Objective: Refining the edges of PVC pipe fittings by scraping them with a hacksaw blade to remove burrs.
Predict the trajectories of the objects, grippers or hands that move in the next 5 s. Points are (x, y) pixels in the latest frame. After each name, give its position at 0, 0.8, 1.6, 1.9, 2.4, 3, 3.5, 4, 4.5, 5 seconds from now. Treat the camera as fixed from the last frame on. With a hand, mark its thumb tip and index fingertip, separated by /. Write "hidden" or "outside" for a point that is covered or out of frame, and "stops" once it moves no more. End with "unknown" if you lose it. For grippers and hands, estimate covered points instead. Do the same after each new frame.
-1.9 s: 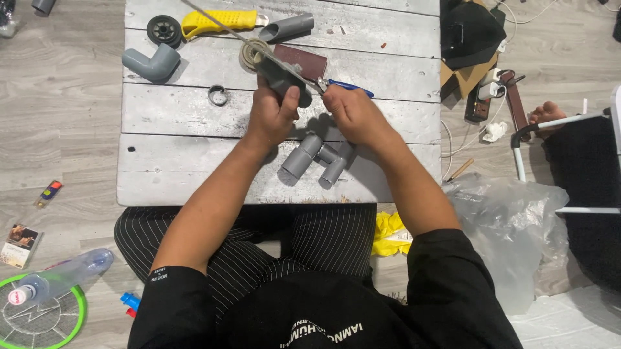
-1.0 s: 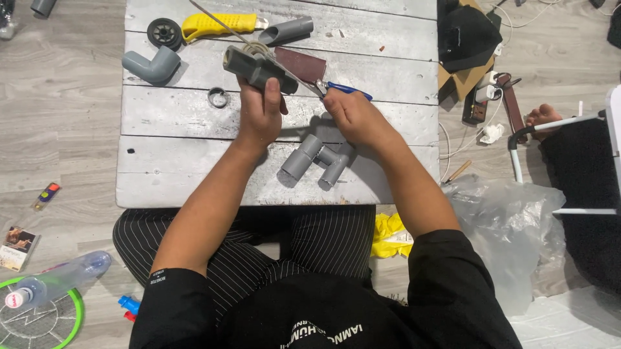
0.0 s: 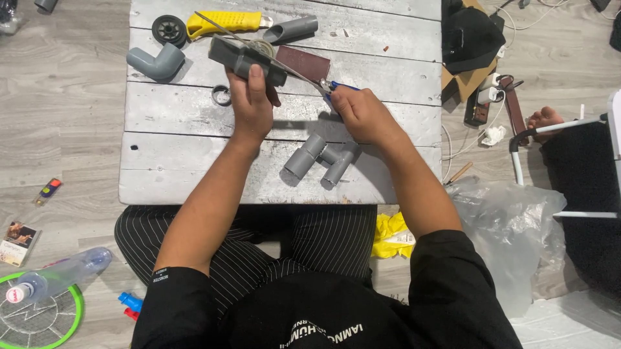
gray PVC tee fitting with metal insert: (247, 62) (282, 80) (279, 76) (276, 76) (234, 65) (279, 77) (268, 76) (287, 83) (261, 71) (262, 67)
hacksaw blade with black taped handle: (272, 59) (263, 58) (266, 55) (265, 57) (268, 67) (261, 78) (286, 89) (259, 93) (282, 85) (258, 98)
left hand: (253, 68)/(253, 58) (298, 88)/(285, 69) (288, 85)/(281, 65) (285, 87)/(279, 68) (237, 64)/(246, 53) (258, 62)/(291, 81) (250, 58)/(286, 83) (275, 62)/(299, 89) (239, 54)/(280, 78) (241, 51)/(277, 74)
right hand: (333, 93)/(340, 115) (333, 93)/(333, 115) (331, 95)/(333, 114) (332, 93)/(333, 115) (330, 94)/(337, 115) (324, 103)/(332, 102) (341, 98)/(349, 86) (322, 105)/(329, 91) (341, 96)/(348, 83) (328, 104)/(330, 95)

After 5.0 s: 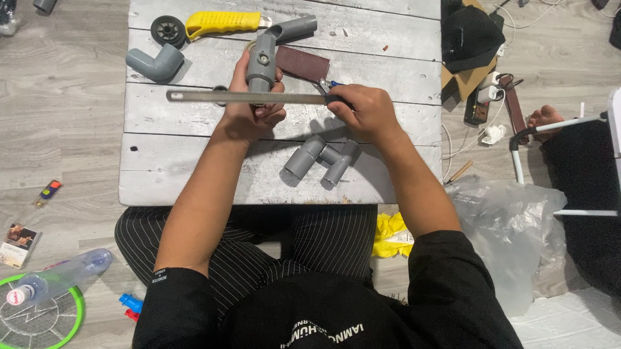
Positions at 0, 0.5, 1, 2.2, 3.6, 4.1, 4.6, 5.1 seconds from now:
gray PVC tee fitting with metal insert: (262, 68) (285, 80) (266, 74) (277, 77) (291, 85) (295, 89) (238, 63) (239, 61)
hacksaw blade with black taped handle: (258, 98) (256, 80) (269, 85) (261, 83) (259, 96) (264, 106) (296, 74) (297, 72)
left hand: (240, 52)/(276, 74) (269, 59)/(298, 94) (246, 54)/(283, 79) (259, 56)/(288, 83) (275, 66)/(305, 94) (281, 68)/(306, 98) (219, 51)/(261, 68) (215, 48)/(258, 65)
right hand: (328, 104)/(330, 95) (322, 98)/(327, 91) (331, 96)/(343, 85) (325, 100)/(334, 89) (324, 108)/(332, 92) (328, 111)/(336, 92) (353, 86)/(360, 77) (355, 82)/(360, 76)

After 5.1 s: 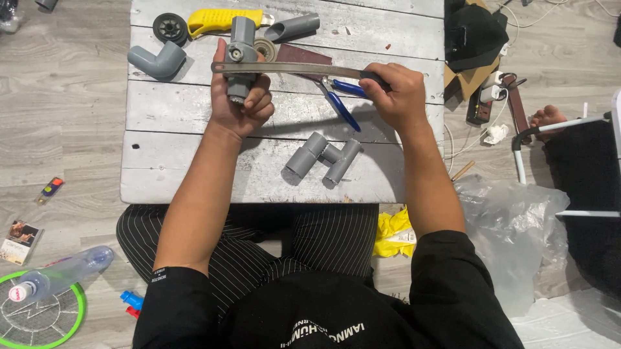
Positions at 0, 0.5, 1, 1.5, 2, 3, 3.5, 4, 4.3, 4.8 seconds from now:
gray PVC tee fitting with metal insert: (241, 58) (237, 57) (256, 67) (283, 80) (263, 72) (275, 78) (266, 72) stops
hacksaw blade with black taped handle: (299, 69) (295, 70) (296, 79) (277, 95) (284, 85) (270, 96) (271, 91) (267, 85) stops
left hand: (216, 44)/(260, 62) (210, 45)/(257, 58) (235, 61)/(271, 74) (269, 61)/(294, 88) (245, 51)/(281, 79) (259, 58)/(288, 82) (246, 51)/(282, 80) (241, 51)/(281, 78) (245, 51)/(283, 78) (248, 53)/(281, 79)
right hand: (357, 79)/(363, 73) (351, 83)/(359, 75) (349, 86)/(359, 78) (336, 101)/(347, 87) (341, 95)/(352, 83) (331, 103)/(340, 90) stops

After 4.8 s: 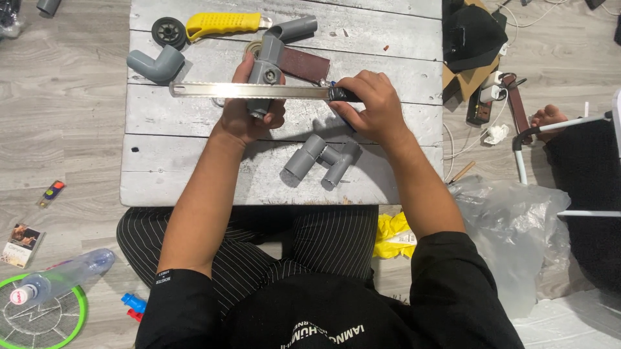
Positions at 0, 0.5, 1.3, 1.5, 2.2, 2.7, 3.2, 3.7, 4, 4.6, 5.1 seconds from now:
gray PVC tee fitting with metal insert: (265, 76) (262, 73) (264, 74) (265, 74) (254, 66) (252, 63) (255, 65) (254, 66) (268, 73) (281, 80) (269, 74)
hacksaw blade with black taped handle: (264, 91) (263, 101) (261, 87) (262, 86) (266, 79) (256, 72) (257, 72) (255, 71) (251, 72) (248, 79) (251, 77)
left hand: (246, 56)/(279, 82) (243, 52)/(277, 81) (244, 54)/(280, 82) (246, 54)/(283, 81) (227, 51)/(272, 72) (226, 51)/(272, 66) (230, 52)/(274, 68) (227, 50)/(270, 67) (242, 61)/(277, 66) (254, 60)/(287, 87) (241, 59)/(282, 75)
right hand: (328, 103)/(338, 88) (326, 105)/(335, 88) (329, 101)/(334, 84) (329, 99)/(334, 82) (330, 99)/(336, 80) (322, 108)/(326, 93) (323, 106)/(326, 93) (322, 109)/(325, 96) stops

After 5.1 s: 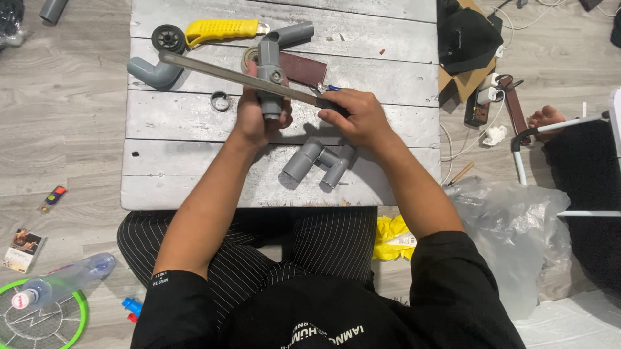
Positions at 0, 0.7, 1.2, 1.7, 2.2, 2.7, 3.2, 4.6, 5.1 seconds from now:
gray PVC tee fitting with metal insert: (270, 79) (257, 71) (268, 76) (256, 71) (271, 77) (250, 72) (275, 83) (269, 77) (277, 83)
left hand: (242, 64)/(283, 80) (228, 56)/(274, 76) (243, 59)/(284, 83) (229, 55)/(274, 76) (245, 59)/(284, 83) (227, 58)/(269, 77) (256, 63)/(289, 88) (246, 61)/(284, 82) (253, 64)/(290, 88)

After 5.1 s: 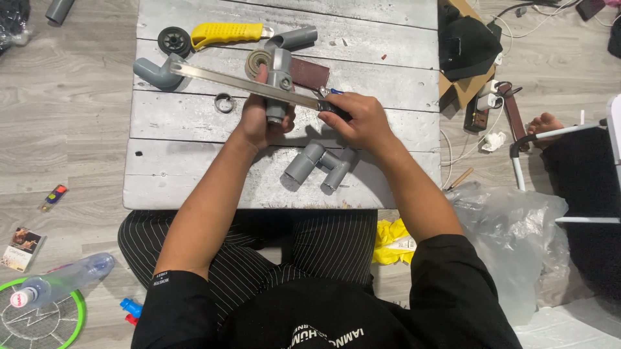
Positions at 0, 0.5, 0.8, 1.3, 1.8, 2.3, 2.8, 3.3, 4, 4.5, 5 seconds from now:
gray PVC tee fitting with metal insert: (278, 84) (279, 86) (279, 86) (280, 86) (275, 82) (266, 79) (278, 85) (275, 83) (271, 80) stops

